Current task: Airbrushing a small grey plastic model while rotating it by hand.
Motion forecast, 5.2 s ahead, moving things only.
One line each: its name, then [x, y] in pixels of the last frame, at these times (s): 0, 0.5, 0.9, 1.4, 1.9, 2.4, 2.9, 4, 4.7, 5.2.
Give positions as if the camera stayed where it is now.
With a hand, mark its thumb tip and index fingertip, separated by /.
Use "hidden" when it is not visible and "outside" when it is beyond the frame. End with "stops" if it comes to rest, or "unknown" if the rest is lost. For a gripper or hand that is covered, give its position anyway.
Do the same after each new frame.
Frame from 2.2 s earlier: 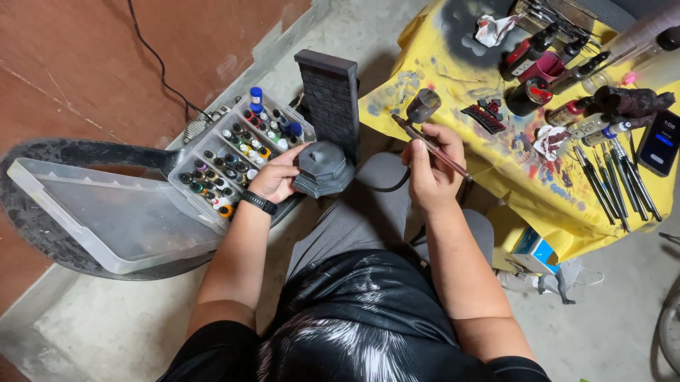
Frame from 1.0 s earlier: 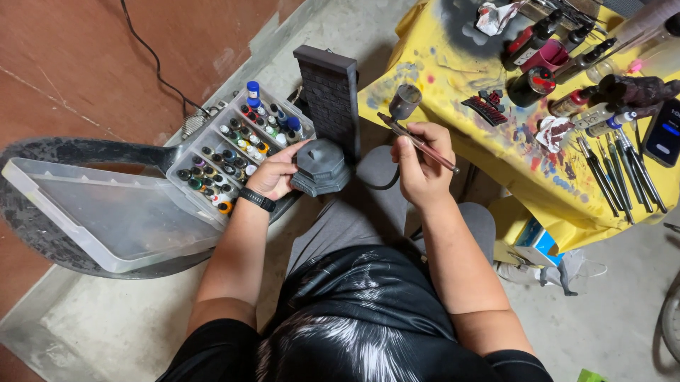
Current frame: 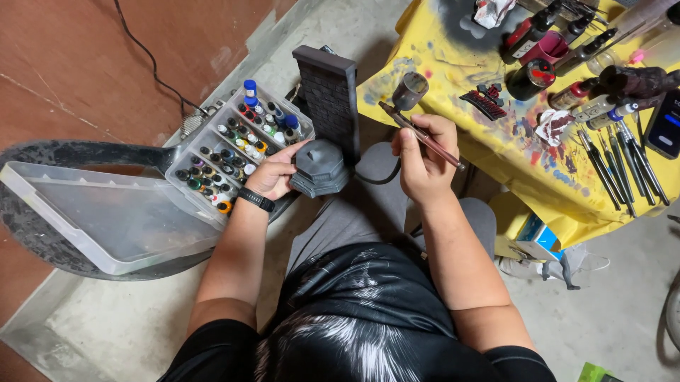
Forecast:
grey brick wall model with octagonal base: [325, 123] [313, 112] [314, 110] [314, 111] [313, 111] [314, 101] [292, 87] [333, 103] [316, 81] [292, 70]
airbrush with red handle and paint cup: [413, 127] [409, 148] [405, 151] [401, 152] [403, 152] [418, 142] [417, 142] [404, 145] [415, 137] [419, 141]
left hand: [298, 169]/[309, 142] [291, 165]/[303, 134] [291, 164]/[304, 134] [290, 165]/[304, 134] [290, 165]/[304, 134] [301, 154]/[289, 123] [289, 137]/[280, 123] [318, 146]/[326, 131] [301, 120]/[271, 105] [267, 106]/[237, 87]
right hand: [406, 129]/[413, 118] [402, 148]/[406, 138] [396, 152]/[401, 142] [394, 154]/[400, 145] [396, 153]/[402, 143] [414, 144]/[421, 131] [413, 144]/[420, 133] [381, 146]/[395, 134] [405, 138]/[404, 131] [413, 143]/[424, 126]

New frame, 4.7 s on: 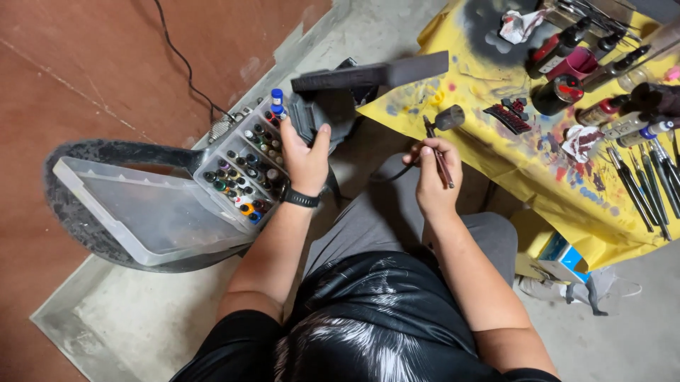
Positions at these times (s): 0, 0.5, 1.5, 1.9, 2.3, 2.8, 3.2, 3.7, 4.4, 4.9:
grey brick wall model with octagonal base: [342, 90] [321, 79] [325, 80] [326, 80] [326, 81] [328, 82] stops
airbrush with red handle and paint cup: [437, 146] [441, 150] [429, 144] [429, 145] [428, 144] [425, 145] [422, 147] [418, 148] [415, 148] [412, 146]
left hand: [326, 127]/[298, 111] [295, 112]/[269, 94] [298, 114]/[274, 96] [298, 114]/[274, 96] [299, 114]/[276, 96] [301, 115]/[278, 95] [303, 114]/[281, 95] [305, 114]/[283, 96] stops
right hand: [427, 148]/[426, 141] [435, 152]/[447, 135] [424, 145]/[430, 135] [424, 146]/[430, 136] [424, 146]/[429, 133] [421, 148]/[426, 138] [417, 150]/[423, 141] [415, 150]/[420, 142] [411, 151]/[417, 142] [408, 147]/[413, 135]

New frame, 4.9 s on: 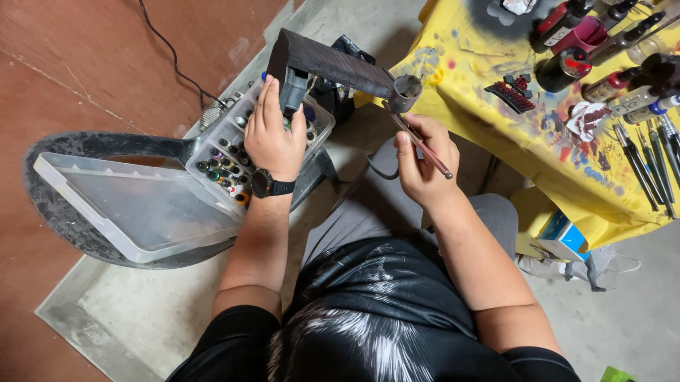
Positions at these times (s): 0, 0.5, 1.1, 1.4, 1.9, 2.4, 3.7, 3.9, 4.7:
grey brick wall model with octagonal base: [322, 65] [322, 66] [304, 61] [296, 62] [285, 68] stops
airbrush with red handle and paint cup: [409, 131] [405, 132] [499, 50] [483, 20] [481, 22] [481, 23] [483, 33] [482, 42] [485, 63]
left hand: [298, 100]/[275, 81] [298, 100]/[276, 81] [278, 100]/[251, 82] [268, 102]/[242, 84] [263, 106]/[234, 89] stops
right hand: [405, 131]/[409, 118] [400, 134]/[406, 123] [491, 52]/[499, 37] [473, 24]/[479, 14] [474, 23]/[477, 13] [472, 25]/[476, 14] [475, 33]/[481, 20] [476, 43]/[482, 30] [480, 63]/[485, 55]

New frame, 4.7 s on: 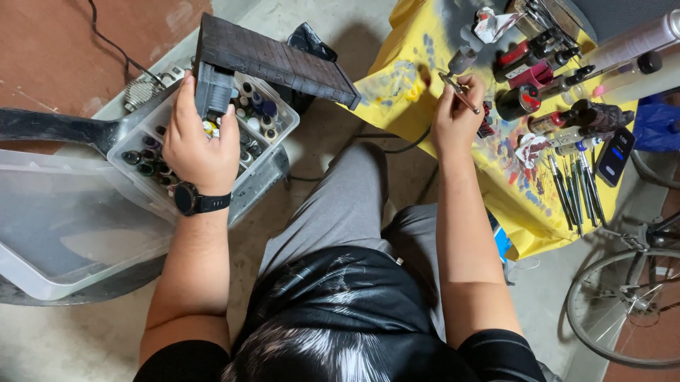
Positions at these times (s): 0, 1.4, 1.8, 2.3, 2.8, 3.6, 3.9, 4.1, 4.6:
grey brick wall model with octagonal base: [256, 62] [259, 62] [261, 63] [262, 62] [257, 61] [257, 62] [279, 69] [290, 74] [298, 80]
airbrush with red handle and paint cup: [457, 88] [458, 105] [461, 110] [464, 116] [463, 120] [459, 122] [405, 140] [387, 145] [380, 146]
left hand: [223, 103]/[187, 80] [228, 104]/[190, 80] [229, 104]/[190, 81] [230, 105]/[190, 80] [224, 105]/[183, 81] [247, 105]/[239, 106] [260, 108]/[270, 117] [266, 108]/[280, 117] [275, 109]/[291, 120]
right hand: [452, 87]/[458, 80] [456, 103]/[462, 94] [460, 109]/[465, 103] [461, 115]/[466, 109] [462, 118]/[469, 113] [457, 122]/[470, 110] [397, 140]/[403, 126] [380, 143]/[384, 130] [372, 141]/[376, 132]

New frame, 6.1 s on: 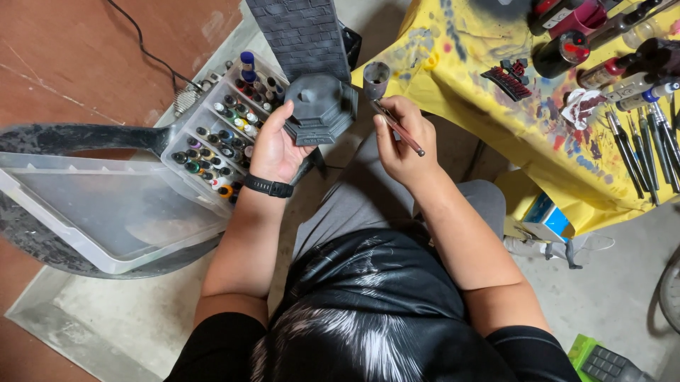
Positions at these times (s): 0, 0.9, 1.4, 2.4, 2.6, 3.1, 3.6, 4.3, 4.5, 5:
airbrush with red handle and paint cup: [390, 119] [400, 116] [485, 58] [423, 108] [400, 126] [392, 125] [394, 126] [397, 124] [404, 127] [399, 132]
right hand: [380, 115]/[384, 104] [389, 111]/[396, 95] [479, 58]/[485, 50] [413, 109]/[421, 94] [389, 120]/[393, 109] [384, 121]/[390, 113] [384, 122]/[391, 115] [388, 118]/[393, 108] [392, 123]/[397, 111] [388, 127]/[392, 114]

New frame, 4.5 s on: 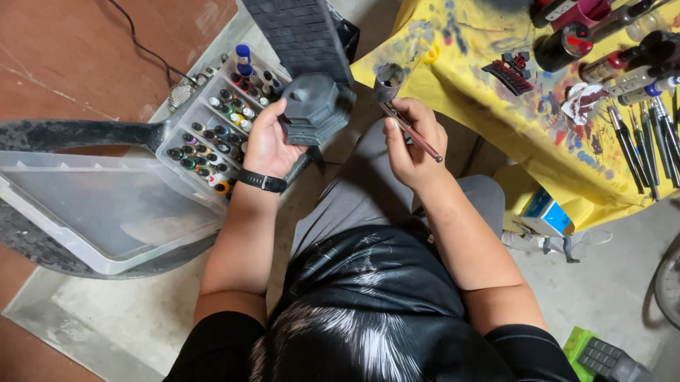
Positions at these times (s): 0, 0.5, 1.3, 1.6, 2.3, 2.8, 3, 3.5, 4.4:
grey brick wall model with octagonal base: [307, 65] [307, 64] [306, 64] [305, 64] [307, 64] [316, 68] [318, 69] [320, 68] [323, 66]
left hand: [285, 94]/[300, 103] [286, 98]/[303, 102] [283, 98]/[300, 101] [281, 98]/[299, 101] [284, 98]/[299, 105] [295, 100]/[291, 114] [295, 101]/[291, 114] stops

